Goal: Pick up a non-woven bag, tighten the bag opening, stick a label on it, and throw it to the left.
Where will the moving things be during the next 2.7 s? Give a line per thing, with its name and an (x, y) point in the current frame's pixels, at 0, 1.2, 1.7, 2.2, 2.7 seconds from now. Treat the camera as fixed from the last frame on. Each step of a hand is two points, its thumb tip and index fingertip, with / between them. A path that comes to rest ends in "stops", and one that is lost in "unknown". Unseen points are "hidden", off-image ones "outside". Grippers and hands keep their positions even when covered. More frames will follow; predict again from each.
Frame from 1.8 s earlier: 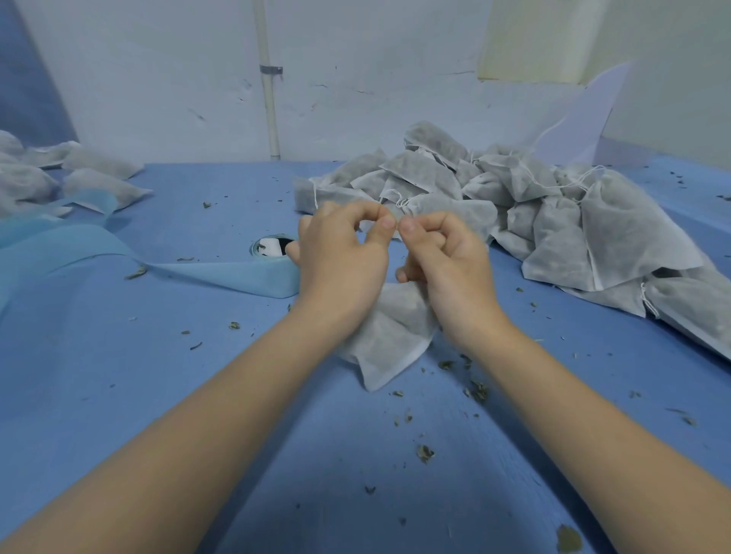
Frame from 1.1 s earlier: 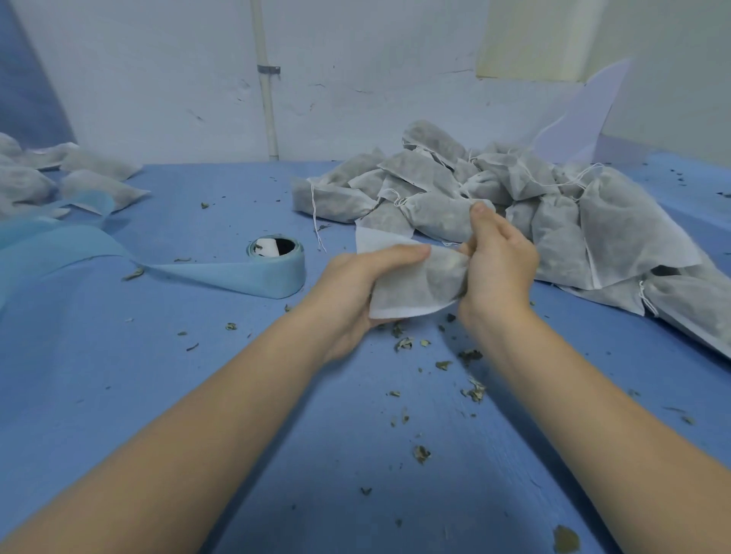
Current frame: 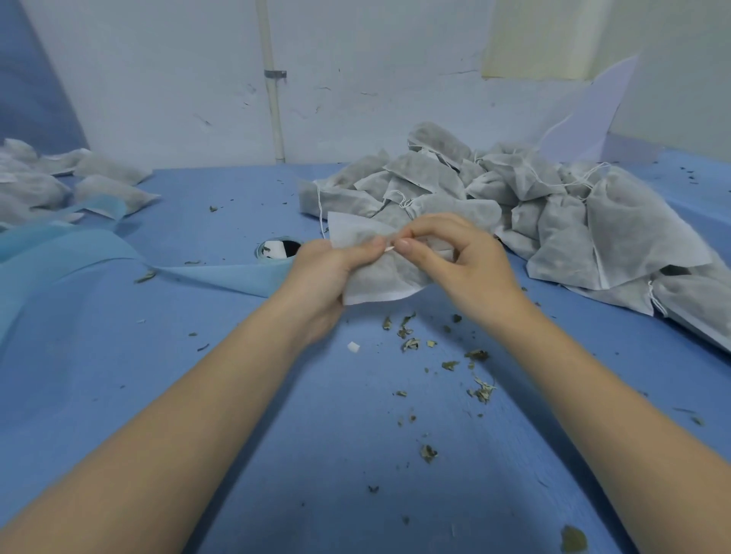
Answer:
white non-woven drawstring bag: (383, 263) (288, 222) (285, 219) (287, 219) (301, 206)
small white printed label: hidden hidden (302, 276) (287, 283) (308, 226)
left hand: (385, 245)/(394, 247) (263, 202)/(260, 208) (258, 202)/(249, 209) (258, 202)/(252, 212) (320, 204)/(312, 208)
right hand: (395, 242)/(391, 238) (253, 282)/(284, 242) (293, 275)/(302, 260) (279, 294)/(299, 291) (306, 224)/(312, 218)

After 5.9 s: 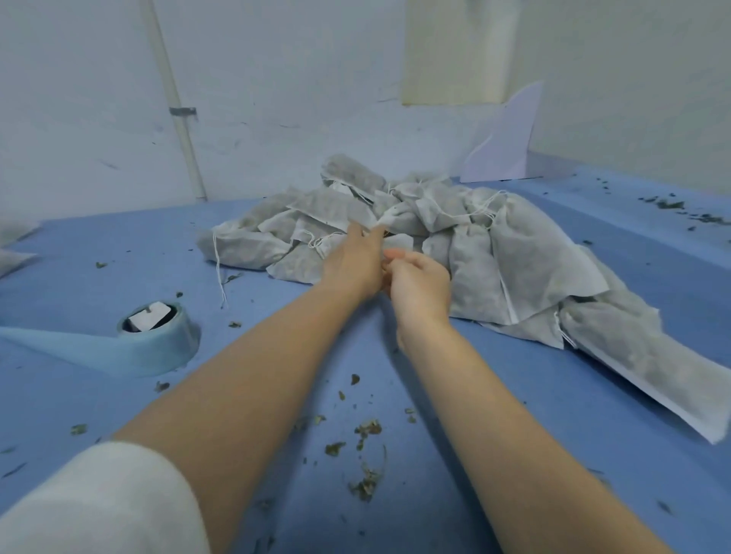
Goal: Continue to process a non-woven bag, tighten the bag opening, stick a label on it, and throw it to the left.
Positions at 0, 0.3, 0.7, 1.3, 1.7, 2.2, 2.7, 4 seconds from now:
white non-woven drawstring bag: (396, 243) (364, 240) (305, 265) (311, 328) (250, 418) (141, 386) hidden (230, 397)
left hand: (380, 256)/(378, 230) (376, 229)/(361, 238) (290, 249)/(308, 259) (339, 316)/(315, 248) (335, 351)/(328, 321) (287, 283)/(292, 307) (282, 285)/(280, 295) (283, 285)/(294, 299)
right hand: (390, 269)/(380, 253) (404, 241)/(406, 228) (345, 237)/(341, 285) (326, 252)/(303, 288) (329, 254)/(308, 276) (316, 259)/(327, 306) (307, 302)/(265, 262) (293, 306)/(295, 317)

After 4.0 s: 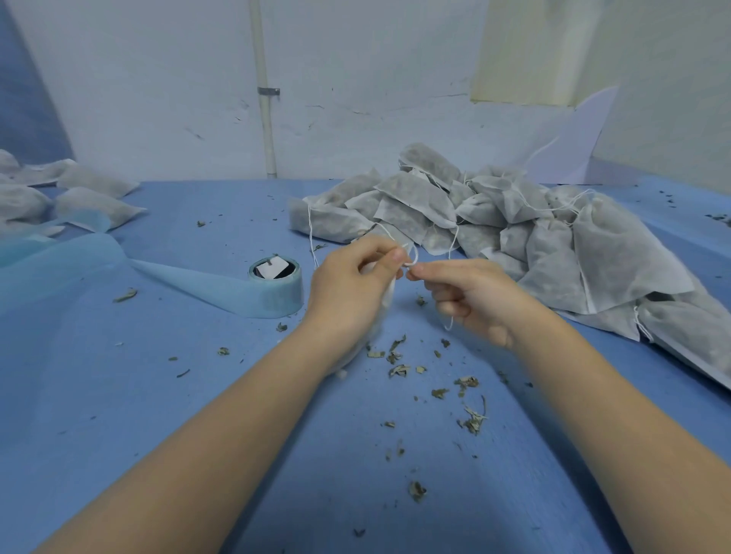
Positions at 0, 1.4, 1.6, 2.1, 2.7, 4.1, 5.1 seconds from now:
white non-woven drawstring bag: (368, 335) (295, 339) (288, 339) (293, 335) (390, 356) (375, 276) (261, 222)
left hand: (401, 251)/(415, 263) (390, 259)/(399, 246) (390, 254)/(390, 255) (381, 242)/(392, 252) (336, 220)/(346, 225) (380, 252)/(383, 263) (240, 195)/(229, 212)
right hand: (403, 271)/(404, 281) (397, 260)/(394, 266) (399, 259)/(392, 267) (392, 244)/(384, 257) (380, 245)/(383, 251) (392, 257)/(392, 255) (256, 301)/(266, 257)

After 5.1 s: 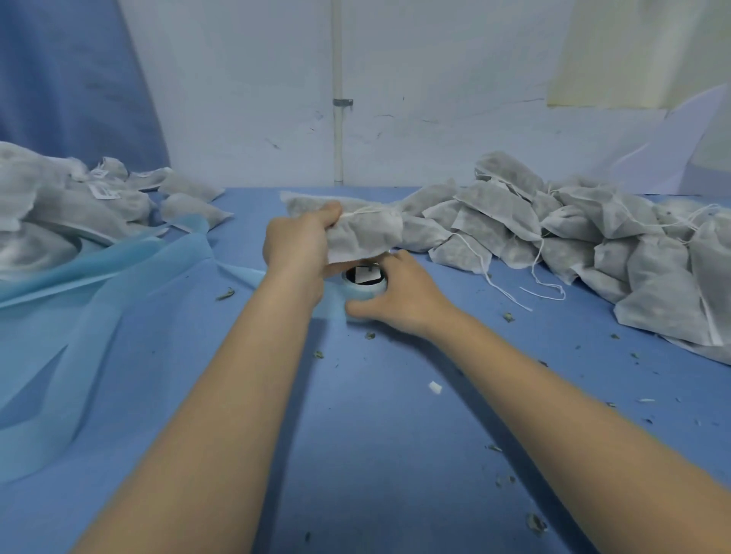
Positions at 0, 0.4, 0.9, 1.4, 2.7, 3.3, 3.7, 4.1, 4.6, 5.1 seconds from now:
white non-woven drawstring bag: (352, 231) (366, 241) (367, 243) (366, 241) (437, 242) (429, 250) (406, 234) outside hidden hidden
label roll with blue backing strip: (364, 289) (364, 296) (366, 295) (365, 293) (379, 293) stops
small white printed label: hidden (377, 300) (375, 303) (369, 314) (439, 232) (423, 250) (388, 219) hidden hidden hidden
left hand: (337, 205)/(321, 221) (351, 212)/(330, 229) (345, 212)/(326, 227) (344, 213)/(327, 225) (442, 257)/(440, 237) (424, 219)/(422, 234) (377, 184)/(372, 215) unknown
right hand: (344, 308)/(351, 264) (360, 316)/(380, 273) (371, 298)/(384, 297) (352, 328)/(373, 322) (438, 218)/(446, 199) (429, 232)/(430, 207) (410, 217)/(434, 211) (306, 161)/(287, 171) (491, 236)/(475, 237) (540, 261)/(532, 256)

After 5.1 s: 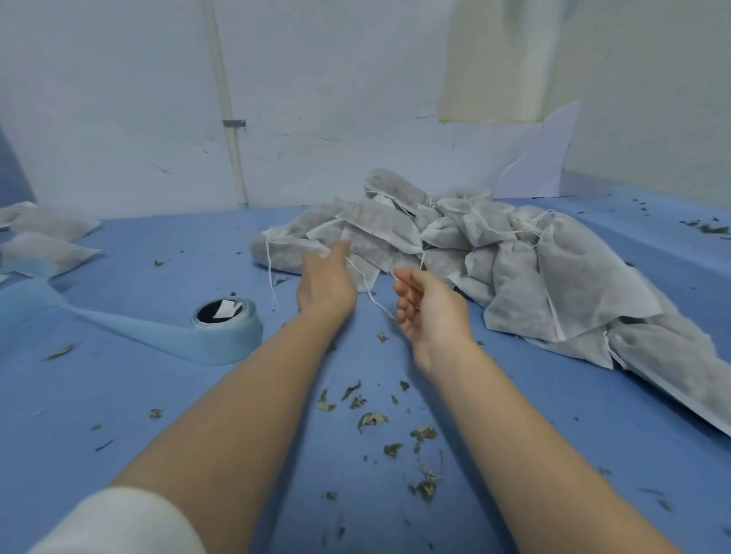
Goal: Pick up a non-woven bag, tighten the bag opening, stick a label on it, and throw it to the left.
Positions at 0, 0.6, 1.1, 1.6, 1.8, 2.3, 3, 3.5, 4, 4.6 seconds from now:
white non-woven drawstring bag: (292, 252) (293, 275) (288, 296) (344, 278) (316, 337) (340, 325) (200, 392) (288, 338) (176, 375) (172, 403)
left hand: (340, 267)/(342, 243) (386, 263)/(381, 265) (394, 304)/(385, 263) (387, 269)/(373, 273) (388, 258)/(391, 280) (360, 249)/(356, 254) (323, 281)/(332, 303) (299, 271)/(315, 286) (316, 296)/(324, 307) (299, 288)/(312, 309)
right hand: (404, 277)/(392, 274) (408, 258)/(395, 258) (392, 253)/(383, 272) (416, 255)/(425, 291) (436, 249)/(428, 256) (394, 264)/(389, 222) (348, 313)/(297, 266) (324, 293)/(333, 300) (328, 289)/(330, 318) (321, 303)/(314, 308)

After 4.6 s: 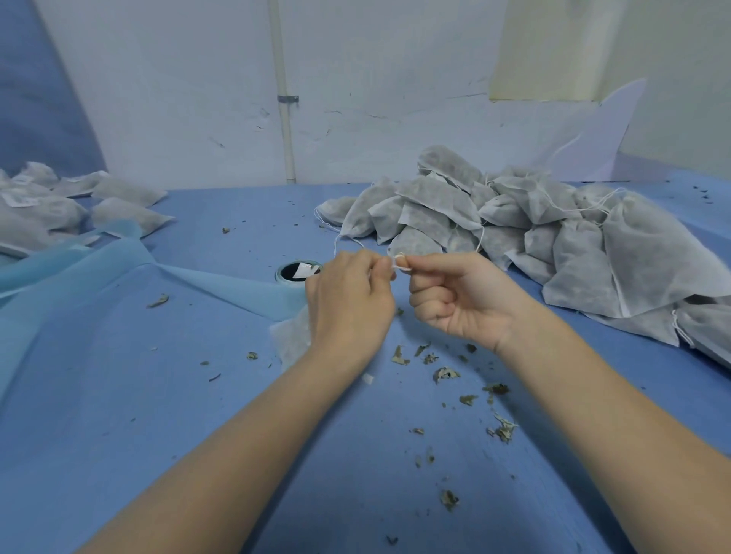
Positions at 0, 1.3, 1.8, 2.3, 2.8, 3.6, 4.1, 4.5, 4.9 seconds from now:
white non-woven drawstring bag: (295, 337) (386, 339) (392, 325) (412, 281) (398, 277) (288, 229) (296, 238) (304, 244) (303, 244)
label roll with blue backing strip: (296, 288) (296, 288) (296, 288) (296, 288) (296, 288) (305, 288) (307, 286) (312, 297) (310, 294)
left hand: (380, 251)/(390, 272) (367, 241)/(376, 246) (363, 241)/(368, 243) (394, 247)/(374, 250) (387, 219)/(394, 249) (267, 217)/(270, 220) (261, 210)/(260, 221) (263, 216)/(259, 225) (262, 217)/(259, 229)
right hand: (404, 265)/(402, 268) (384, 245)/(391, 262) (391, 246)/(394, 246) (440, 220)/(442, 221) (396, 258)/(401, 256) (306, 308)/(324, 255) (264, 300)/(304, 255) (316, 306)/(320, 276) (313, 295)/(321, 283)

